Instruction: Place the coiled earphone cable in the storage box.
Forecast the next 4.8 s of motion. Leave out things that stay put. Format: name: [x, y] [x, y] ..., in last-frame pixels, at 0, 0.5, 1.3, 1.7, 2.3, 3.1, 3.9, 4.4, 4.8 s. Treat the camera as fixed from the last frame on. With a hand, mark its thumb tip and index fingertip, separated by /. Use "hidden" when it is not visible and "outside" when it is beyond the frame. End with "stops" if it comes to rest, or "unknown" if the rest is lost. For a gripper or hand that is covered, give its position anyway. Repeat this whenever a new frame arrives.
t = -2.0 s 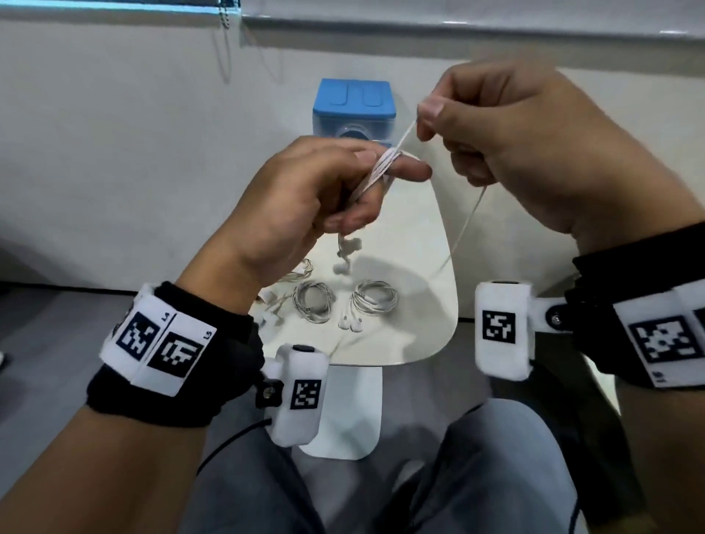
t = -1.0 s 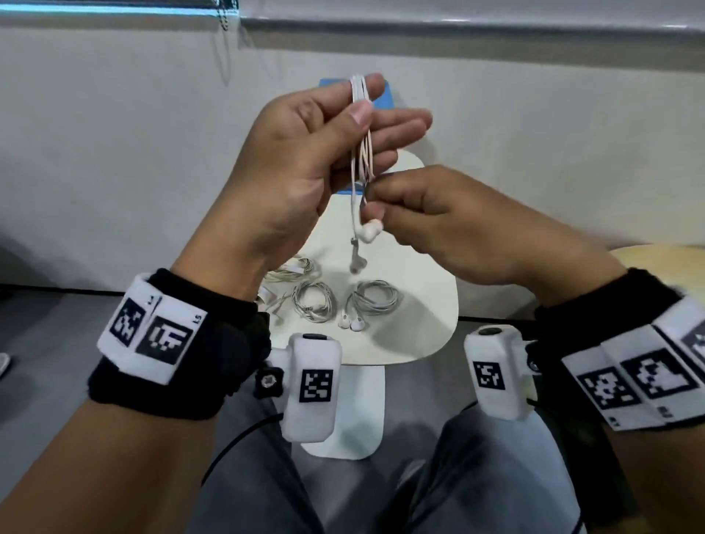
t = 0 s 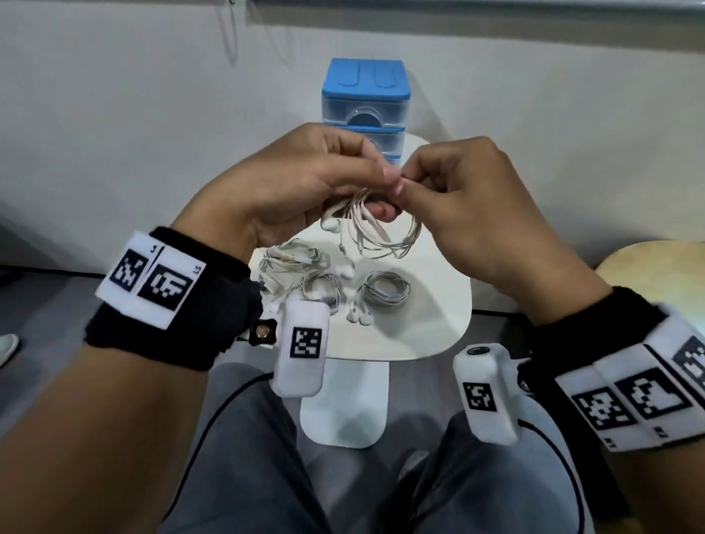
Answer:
white coiled earphones: [381, 224] [382, 232] [371, 249] [389, 228] [394, 210] [385, 222] [387, 199] [381, 197] [372, 217]
left hand: [396, 179]/[386, 187] [380, 203]/[378, 204] [373, 217]/[366, 220] [382, 204]/[380, 192] [376, 188]/[394, 169] [399, 198]/[399, 201] [398, 168]/[402, 168] [379, 165]/[381, 167] [380, 194]/[382, 200]
right hand: [387, 182]/[397, 205] [405, 209]/[401, 220] [383, 229]/[396, 201] [406, 206]/[407, 164] [429, 182]/[432, 159] [435, 194]/[426, 175] [410, 184]/[428, 146] [398, 205]/[416, 144] [415, 220]/[391, 176]

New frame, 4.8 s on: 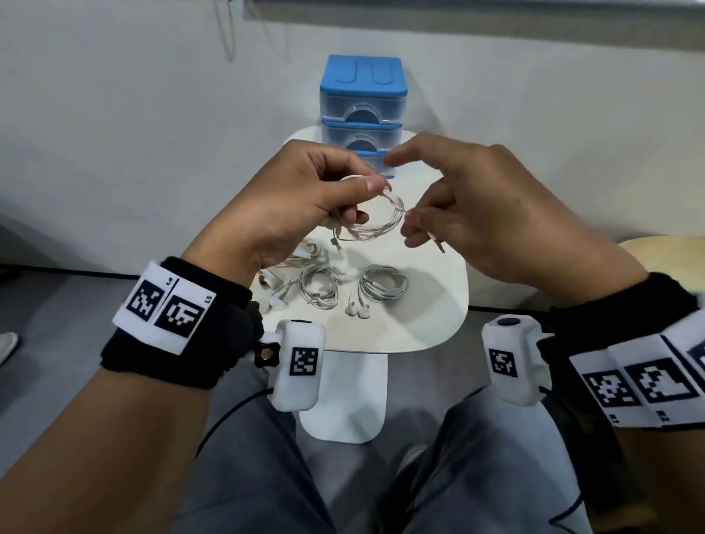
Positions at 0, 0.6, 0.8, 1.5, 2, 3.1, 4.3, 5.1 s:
white coiled earphones: [370, 211] [364, 191] [366, 187] [392, 156] [365, 177] [364, 174] [372, 221] [372, 221]
blue three-drawer storage box: [362, 111] [362, 111] [362, 111] [362, 111] [362, 111] [362, 111] [362, 111] [348, 106]
left hand: [379, 189]/[380, 195] [360, 160]/[360, 166] [369, 152]/[366, 158] [388, 122]/[405, 104] [371, 150]/[378, 152] [369, 158]/[371, 140] [325, 105]/[324, 113] [317, 103]/[326, 111]
right hand: [412, 214]/[389, 171] [391, 188]/[393, 185] [385, 181]/[411, 154] [416, 161]/[444, 118] [391, 193]/[391, 153] [381, 178]/[385, 164] [407, 125]/[409, 117] [375, 101]/[377, 97]

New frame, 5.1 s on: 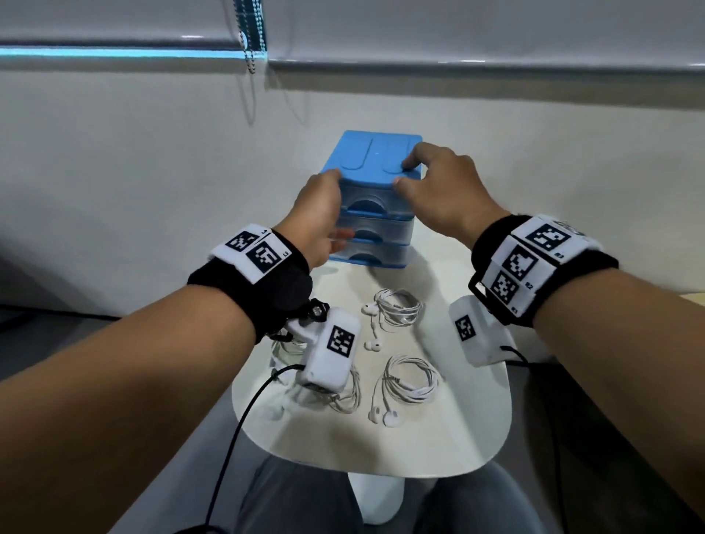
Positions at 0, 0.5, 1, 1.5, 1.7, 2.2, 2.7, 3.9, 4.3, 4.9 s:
white coiled earphones: [397, 307] [397, 307] [397, 307] [397, 307] [397, 307] [393, 316] [420, 296] [369, 228] [374, 209] hidden
clear plastic drawer: [370, 200] [382, 200] [381, 211] [376, 234] [375, 246] [373, 243] [373, 243] [373, 243] [369, 226] [374, 204]
left hand: [337, 177]/[347, 184] [356, 187]/[345, 170] [362, 186]/[342, 173] [337, 220]/[324, 180] [333, 218]/[327, 155] [320, 198]/[342, 164] [319, 199]/[342, 166] [324, 199]/[342, 164] [323, 192]/[341, 165] [336, 189]/[342, 169]
right hand: [399, 175]/[401, 169] [404, 176]/[404, 173] [416, 177]/[404, 170] [420, 171]/[405, 168] [438, 180]/[424, 173] [402, 305]/[404, 298] [439, 258]/[442, 262] [375, 202]/[389, 212] [386, 230]/[394, 167] [400, 198]/[404, 166]

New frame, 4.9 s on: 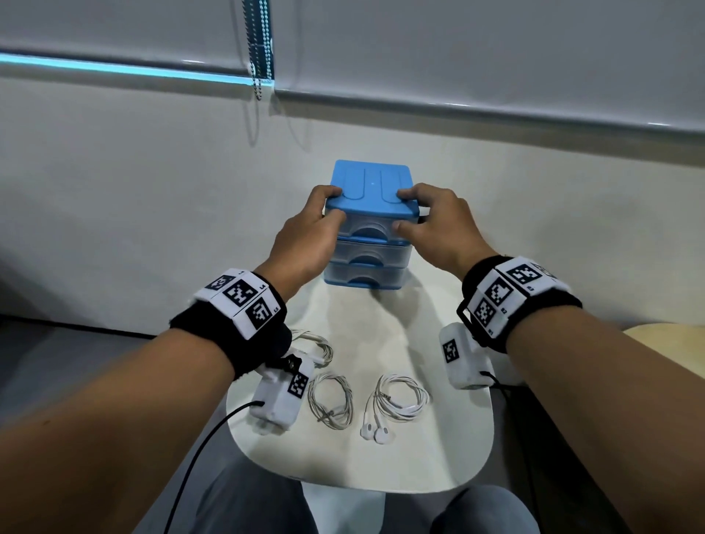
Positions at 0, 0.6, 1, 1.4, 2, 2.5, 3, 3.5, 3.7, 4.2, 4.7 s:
loosely coiled off-white earphones: [313, 348] [313, 348] [313, 348] [313, 348] [313, 348] [313, 348] [311, 354] [382, 250] [376, 298] [368, 233] [366, 271]
clear plastic drawer: [368, 254] [378, 256] [385, 253] [378, 273] [387, 293] [360, 301] stops
left hand: [336, 213]/[342, 194] [363, 234]/[365, 245] [361, 233]/[361, 237] [340, 253]/[340, 272] [335, 268]/[342, 187] [326, 259]/[345, 199] [327, 264]/[344, 199] [330, 265]/[345, 200] [329, 261]/[343, 196] [329, 269]/[347, 198] [328, 270]/[347, 197]
right hand: [395, 224]/[398, 194] [395, 223]/[401, 193] [392, 223]/[400, 193] [399, 222]/[405, 193] [401, 223]/[403, 192] [333, 341]/[324, 341] [326, 325]/[330, 317] [402, 225]/[401, 226] [388, 267]/[388, 270] [391, 215]/[395, 220] [393, 254]/[397, 249]

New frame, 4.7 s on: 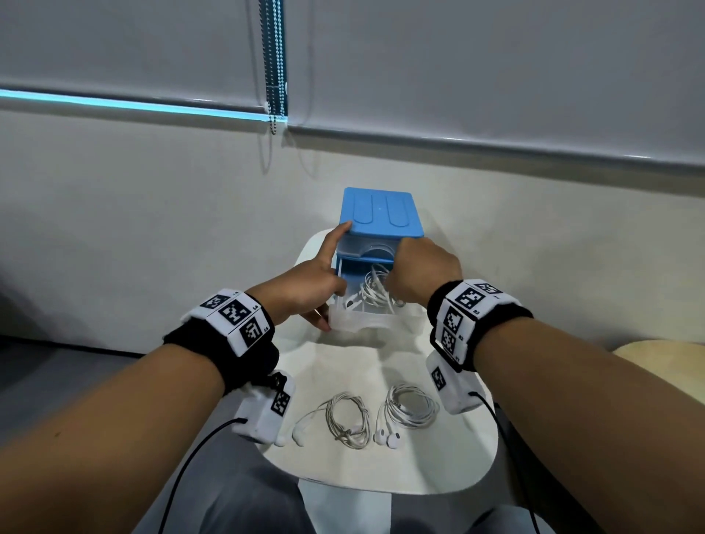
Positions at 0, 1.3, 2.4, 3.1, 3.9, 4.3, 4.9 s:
loosely coiled off-white earphones: [374, 288] [360, 276] [375, 277] [375, 277] [375, 277] [375, 277] hidden
white coiled earphones: [410, 406] [410, 406] [423, 395] [386, 276] [386, 297] [386, 297] hidden
clear plastic drawer: [372, 306] [372, 306] [372, 306] [372, 306] [372, 306] [378, 308] [370, 281]
left hand: [341, 287]/[358, 221] [343, 285]/[357, 220] [352, 283]/[358, 223] [353, 282]/[358, 221] [352, 261]/[350, 220] [356, 240]/[357, 213] [350, 249]/[358, 216]
right hand: [399, 272]/[403, 268] [378, 268]/[379, 273] [424, 368]/[422, 364] [403, 268]/[405, 267] [408, 259]/[402, 259] [391, 316]/[379, 283] [391, 275]/[396, 255]

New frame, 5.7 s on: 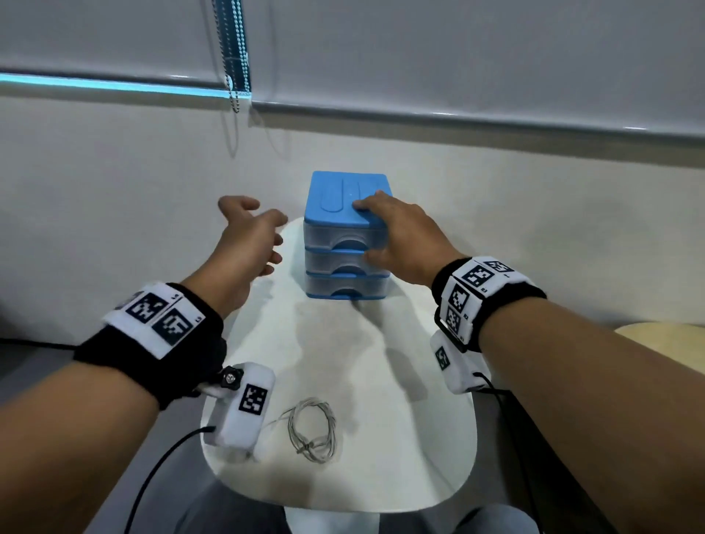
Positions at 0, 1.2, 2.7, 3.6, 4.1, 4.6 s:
small grayish coiled earphones: [312, 429] [312, 429] [312, 421] [346, 302] [336, 310] [334, 304]
clear plastic drawer: [346, 286] [350, 310] [340, 337] stops
left hand: [281, 222]/[264, 213] [329, 299]/[306, 264] [309, 289]/[339, 211] [308, 294]/[332, 214] stops
right hand: [369, 253]/[361, 204] [367, 249]/[358, 210] [323, 401]/[311, 397] [355, 277]/[354, 272] [358, 288]/[358, 285] [337, 301]/[354, 309]

